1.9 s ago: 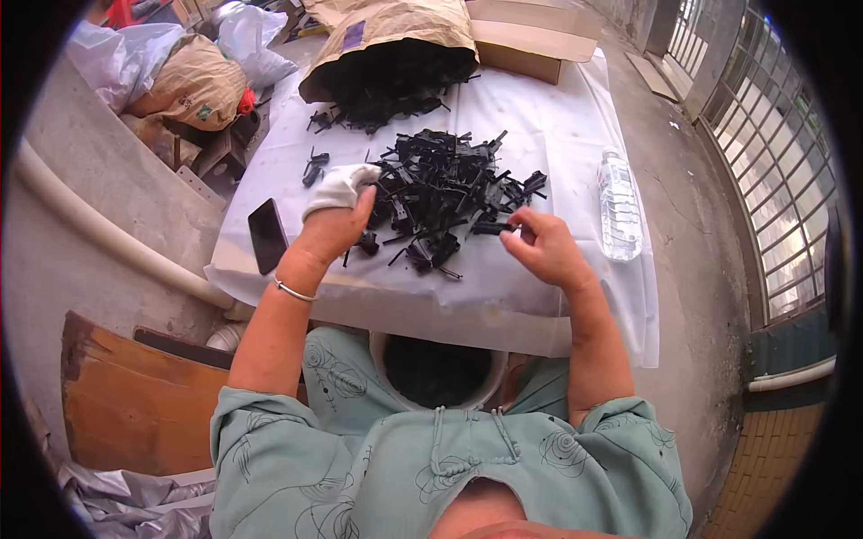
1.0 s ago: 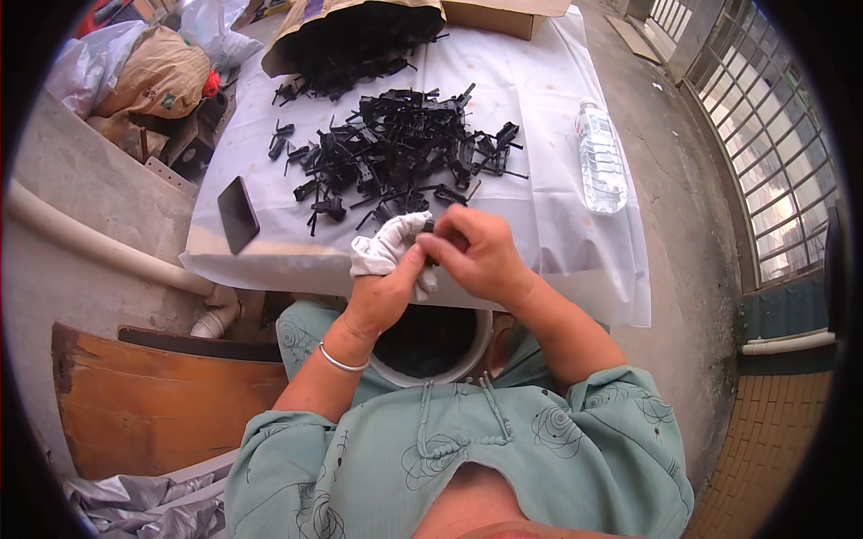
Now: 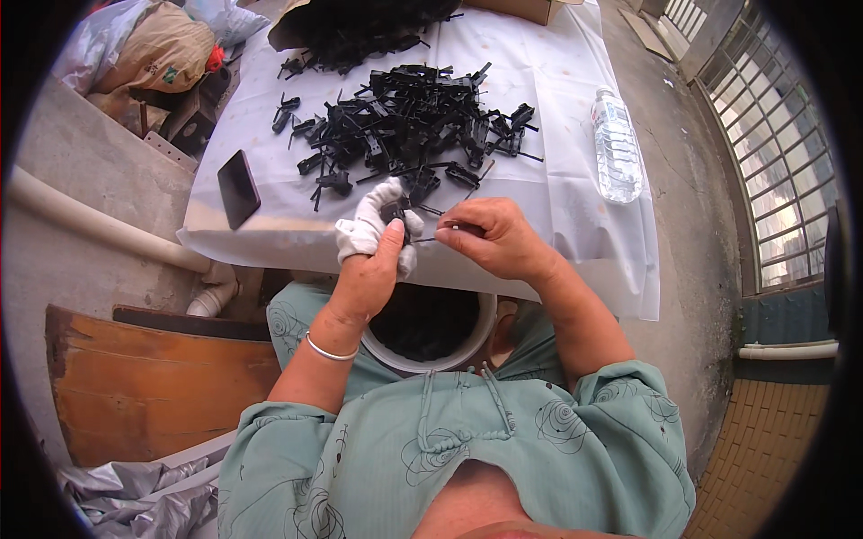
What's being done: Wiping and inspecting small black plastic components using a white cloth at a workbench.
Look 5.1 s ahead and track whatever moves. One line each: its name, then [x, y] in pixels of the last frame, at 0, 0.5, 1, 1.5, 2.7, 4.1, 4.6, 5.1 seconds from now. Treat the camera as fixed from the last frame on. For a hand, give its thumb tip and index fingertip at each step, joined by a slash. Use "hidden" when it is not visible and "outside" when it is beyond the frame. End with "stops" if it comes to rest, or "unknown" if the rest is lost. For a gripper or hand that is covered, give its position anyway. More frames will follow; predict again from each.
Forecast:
white cloth: [368, 225] [391, 237] [386, 243] [356, 244] [380, 224] [389, 239] [381, 263] [386, 208]
black plastic component: [396, 217] [424, 236] [412, 236] [416, 283] hidden hidden hidden hidden
black plastic component: [423, 185] [423, 185] [423, 185] [423, 185] [420, 211] [416, 233] [411, 257] hidden
left hand: [399, 218]/[404, 194] [417, 239]/[432, 209] [421, 245]/[424, 225] [403, 246]/[397, 214] [425, 222]/[424, 194] [423, 240]/[427, 217] [419, 265]/[419, 231] [427, 210]/[427, 186]
right hand: [442, 239]/[442, 229] [436, 228]/[447, 222] [421, 235]/[431, 249] [434, 211]/[442, 206] [430, 215]/[439, 229] [423, 233]/[434, 248] [419, 245]/[429, 251] [441, 226]/[450, 231]

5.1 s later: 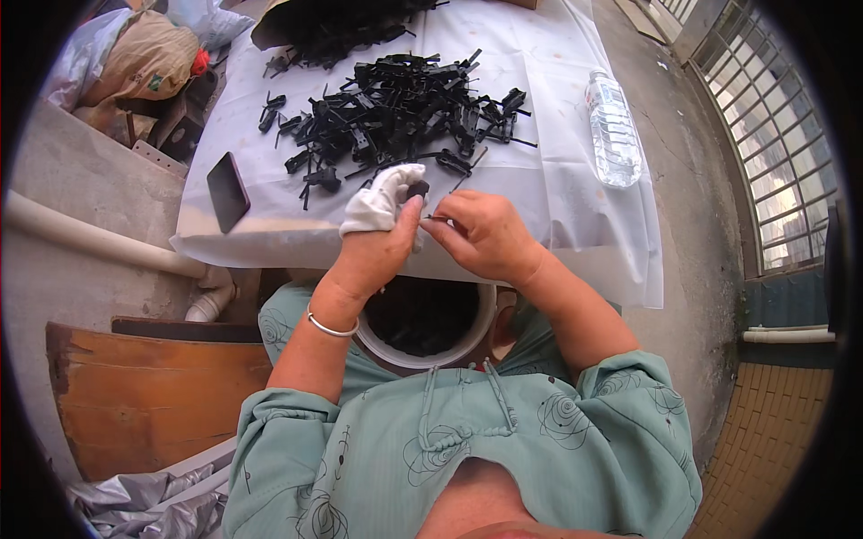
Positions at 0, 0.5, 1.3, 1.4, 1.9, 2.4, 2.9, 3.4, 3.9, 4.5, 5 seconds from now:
white cloth: [378, 202] [376, 225] [350, 214] [353, 212] [374, 223] [366, 228] [374, 243] [336, 254] [350, 226] [355, 232] [346, 224]
black plastic component: [417, 193] [416, 209] [384, 202] [385, 200] [404, 218] [396, 226] [398, 232] hidden hidden hidden hidden
black plastic component: [381, 186] [381, 186] [381, 186] [381, 186] [381, 186] [381, 186] [381, 186] [383, 188] [394, 234] [392, 217] [374, 210]
left hand: [420, 202]/[419, 178] [422, 226]/[420, 198] [398, 206]/[390, 178] [393, 207]/[396, 180] [409, 225]/[416, 198] [396, 232]/[407, 201] [403, 241]/[406, 215] [372, 247]/[375, 224] [398, 240]/[407, 212] [400, 227]/[400, 201] [385, 215]/[377, 186]
right hand: [435, 219]/[444, 224] [421, 210]/[432, 227] [429, 224]/[433, 225] [431, 220]/[432, 214] [423, 222]/[436, 226] [419, 240]/[436, 241] [405, 232]/[413, 248] [394, 205]/[410, 188] [402, 228]/[402, 207] [406, 215]/[422, 227] [414, 232]/[423, 226]

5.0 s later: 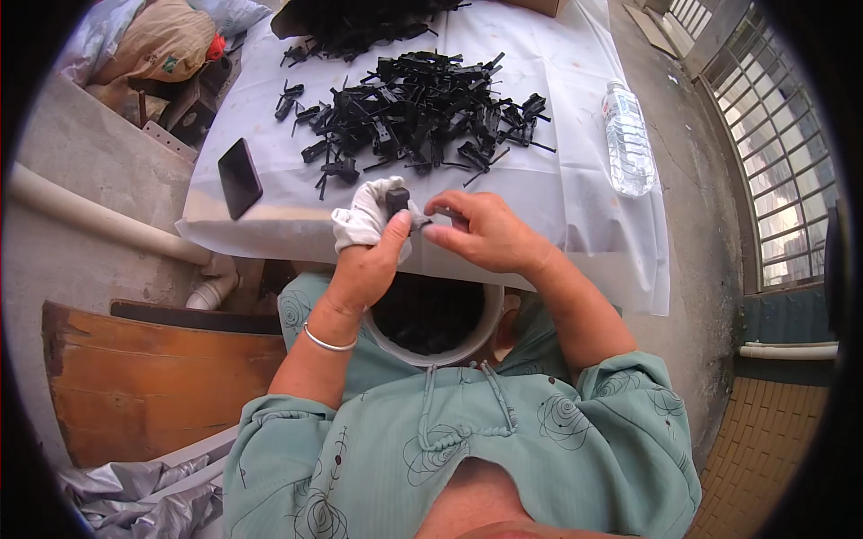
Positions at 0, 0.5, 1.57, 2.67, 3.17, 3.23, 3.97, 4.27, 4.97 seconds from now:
white cloth: [364, 216] [385, 220] [406, 187] [372, 203] [395, 214] [395, 215] [377, 245] [370, 205] [390, 209]
black plastic component: [398, 202] [417, 213] hidden hidden hidden hidden hidden hidden hidden
black plastic component: [473, 156] [473, 156] [447, 179] [409, 191] [428, 210] [427, 213] [409, 244] hidden hidden
black plastic component: hidden hidden hidden [440, 160] [440, 160] [440, 160] [440, 160] [440, 160] [434, 195]
left hand: [405, 209]/[398, 180] [423, 224]/[435, 197] [441, 185]/[441, 160] [416, 199]/[412, 175] [438, 220]/[443, 194] [437, 225]/[443, 200] [416, 247]/[415, 218] [415, 199]/[413, 174] [439, 210]/[441, 188]
right hand: [432, 228]/[441, 222] [435, 217]/[444, 219] [472, 203]/[475, 200] [444, 217]/[446, 216] [436, 214]/[450, 216] [435, 214]/[448, 217] [428, 216]/[441, 220] [451, 197]/[459, 197] [439, 195]/[447, 210]

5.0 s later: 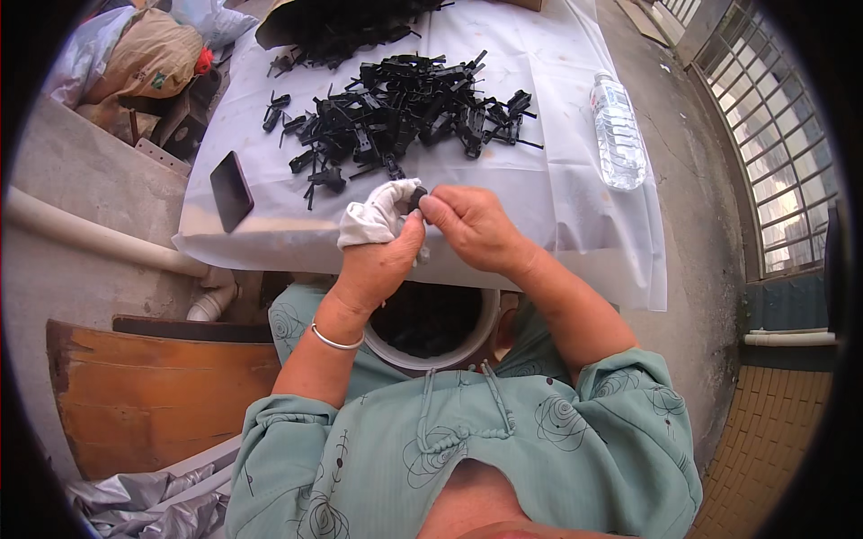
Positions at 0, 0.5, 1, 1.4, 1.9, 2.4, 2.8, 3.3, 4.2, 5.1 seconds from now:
white cloth: [374, 217] [369, 225] [368, 229] [365, 236] [344, 215] [350, 222] [348, 241] [327, 214] [362, 223] [361, 223]
black plastic component: [417, 201] [402, 206] [402, 207] [397, 212] [370, 203] [378, 213] [374, 227] hidden hidden hidden
black plastic component: hidden hidden hidden hidden [469, 142] [469, 142] [469, 142] [430, 183] [406, 209] [392, 218]
left hand: [423, 215]/[424, 193] [409, 215]/[405, 185] [408, 220]/[406, 196] [400, 221]/[394, 191] [378, 209]/[377, 180] [385, 222]/[397, 198] [382, 238]/[383, 212] [366, 202]/[372, 179] [407, 220]/[408, 189] [395, 223]/[404, 194]
right hand: [422, 200]/[432, 215] [413, 200]/[414, 222] [409, 204]/[411, 231] [400, 206]/[403, 229] [415, 222]/[416, 218] [396, 220]/[408, 226] [386, 216]/[398, 224] [433, 197]/[447, 179] [410, 199]/[426, 211] [411, 224]/[408, 211]

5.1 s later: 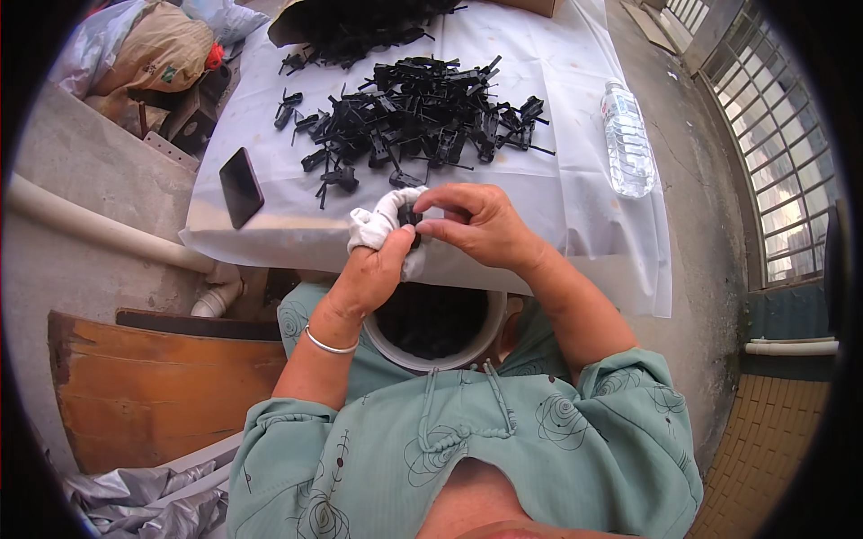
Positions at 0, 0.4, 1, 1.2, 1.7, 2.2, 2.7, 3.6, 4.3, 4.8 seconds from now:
white cloth: [376, 222] [379, 231] [346, 225] [356, 218] [368, 226] [375, 236] [363, 217] [382, 226] [381, 204] [379, 214]
black plastic component: [405, 179] [405, 179] [395, 196] [394, 207] [413, 215] [404, 216] [389, 206] [408, 215] hidden hidden
left hand: [410, 224]/[419, 195] [407, 227]/[413, 208] [386, 214]/[383, 197] [394, 205]/[396, 191] [412, 219]/[415, 198] [407, 227]/[406, 202] [399, 211]/[401, 185] [413, 225]/[417, 202] [420, 191]/[417, 169] [426, 212]/[428, 189]
right hand: [426, 225]/[423, 213] [411, 222]/[421, 229] [413, 202]/[423, 201] [409, 226]/[422, 221] [418, 201]/[428, 215] [408, 212]/[411, 229] [429, 219]/[430, 210] [414, 216]/[426, 234] [444, 212]/[452, 209] [433, 195]/[438, 209]

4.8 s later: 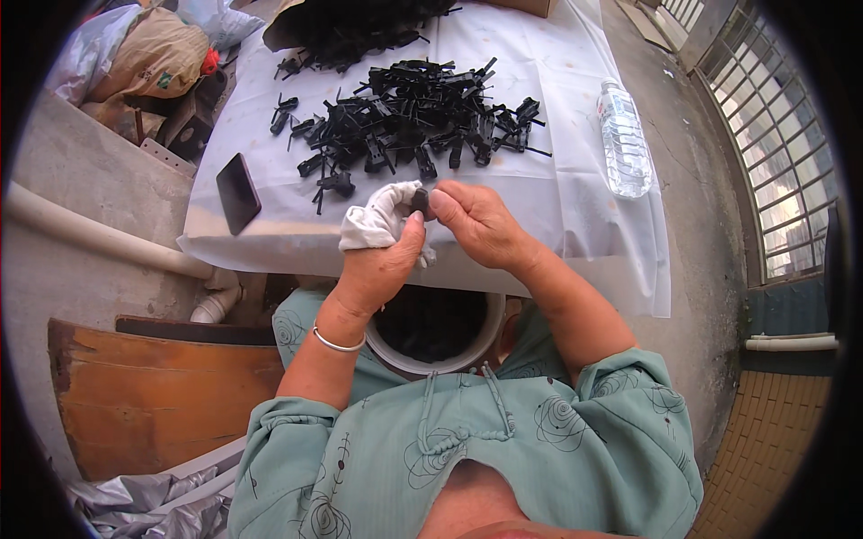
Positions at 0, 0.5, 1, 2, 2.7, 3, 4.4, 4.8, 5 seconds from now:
white cloth: [374, 220] [376, 230] [373, 233] [377, 224] [362, 248] [353, 220] [388, 224] [375, 204] [397, 211]
black plastic component: [419, 203] [408, 206] [407, 207] [408, 218] [395, 236] hidden hidden hidden hidden
black plastic component: [425, 164] [425, 164] [425, 164] [425, 164] [425, 164] [428, 194] [426, 205] [406, 195] [428, 206]
left hand: [421, 217]/[423, 193] [413, 220]/[409, 194] [411, 223]/[408, 199] [411, 227]/[425, 202] [400, 246]/[398, 215] [392, 217]/[399, 188] [430, 218]/[423, 193] [411, 201]/[412, 172] [433, 217]/[441, 187]
right hand: [427, 200]/[433, 213] [416, 207]/[420, 225] [415, 210]/[414, 230] [426, 217]/[433, 210] [410, 202]/[425, 205] [437, 204]/[449, 185] [430, 202]/[432, 221] [446, 214]/[446, 206] [436, 215]/[445, 217]

